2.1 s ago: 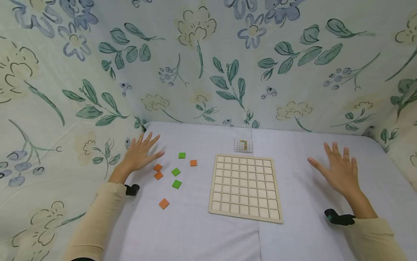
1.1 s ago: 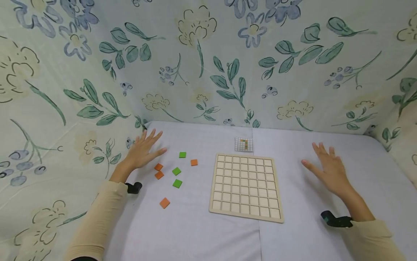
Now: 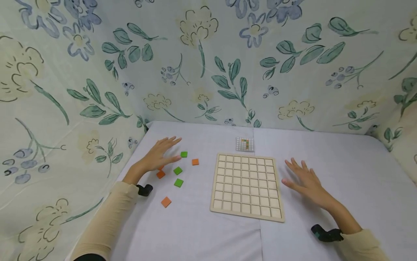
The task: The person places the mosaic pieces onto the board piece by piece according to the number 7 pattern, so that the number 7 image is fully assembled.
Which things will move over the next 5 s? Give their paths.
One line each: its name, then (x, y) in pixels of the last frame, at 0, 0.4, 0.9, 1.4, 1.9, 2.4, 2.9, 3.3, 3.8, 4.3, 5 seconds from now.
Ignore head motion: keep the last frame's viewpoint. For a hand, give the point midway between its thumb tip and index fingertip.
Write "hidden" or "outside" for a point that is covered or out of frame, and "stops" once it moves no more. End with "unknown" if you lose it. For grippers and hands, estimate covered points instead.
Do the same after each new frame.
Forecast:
orange square mosaic tile: (195, 162) (195, 162) (195, 162) (195, 162) (195, 161) (195, 161) (195, 161) (197, 159) (208, 156) (222, 159) (234, 159)
left hand: (183, 149) (186, 151) (194, 155) (198, 160) (198, 162) (198, 163) (197, 162) (199, 160) (210, 158) (225, 160) (238, 161)
right hand: (288, 171) (284, 174) (282, 177) stops

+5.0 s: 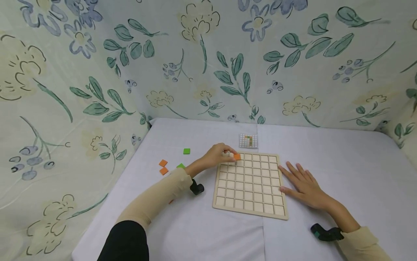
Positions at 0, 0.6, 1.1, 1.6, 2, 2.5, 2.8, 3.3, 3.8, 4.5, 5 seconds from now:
left hand: (240, 158) (244, 161) (244, 162) (244, 163) (244, 163) (239, 154) (230, 147) (209, 141) (194, 143) (189, 150) (189, 152)

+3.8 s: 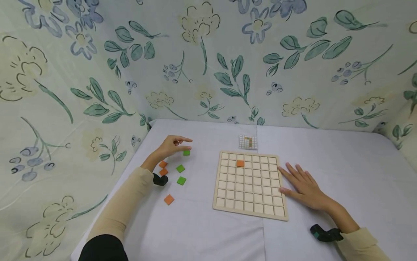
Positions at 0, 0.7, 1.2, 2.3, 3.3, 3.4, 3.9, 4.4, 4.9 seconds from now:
green square mosaic tile: (186, 153) (186, 153) (187, 152) (187, 152) (208, 150) (211, 151) (222, 153) (235, 156) (243, 158)
left hand: (194, 144) (189, 151) (189, 153) (190, 153) (211, 152) (214, 152) (226, 155) (239, 158) (247, 160)

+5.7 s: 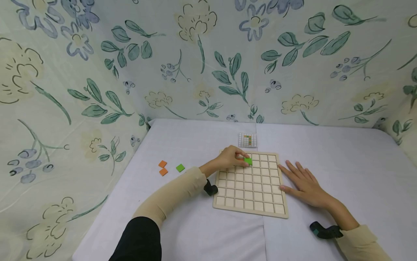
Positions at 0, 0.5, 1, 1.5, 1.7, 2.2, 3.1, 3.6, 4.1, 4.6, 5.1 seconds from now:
left hand: (253, 162) (253, 163) (253, 163) (253, 163) (253, 163) (253, 162) (238, 148) (219, 146) (194, 142) (174, 147) (165, 157)

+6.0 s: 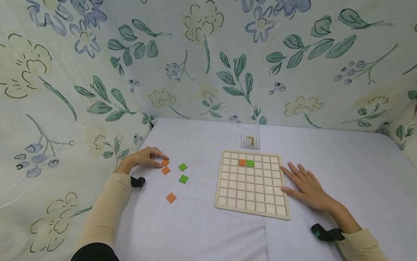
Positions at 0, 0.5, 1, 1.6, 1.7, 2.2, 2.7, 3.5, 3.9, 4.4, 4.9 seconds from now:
orange square mosaic tile: (165, 162) (165, 162) (165, 161) (169, 155) (171, 154) (184, 153) (197, 148) (221, 149) (228, 150) (242, 154) (254, 157)
left hand: (167, 163) (167, 163) (167, 162) (172, 157) (173, 156) (187, 155) (201, 150) (224, 150) (231, 151) (246, 155) (258, 159)

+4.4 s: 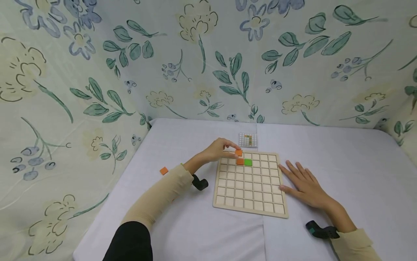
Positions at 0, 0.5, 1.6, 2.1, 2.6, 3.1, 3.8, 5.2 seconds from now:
orange square mosaic tile: (238, 153) (251, 156) (257, 161) stops
left hand: (243, 154) (255, 157) (261, 162) (262, 164) (262, 164) (261, 164) (253, 150) (196, 153)

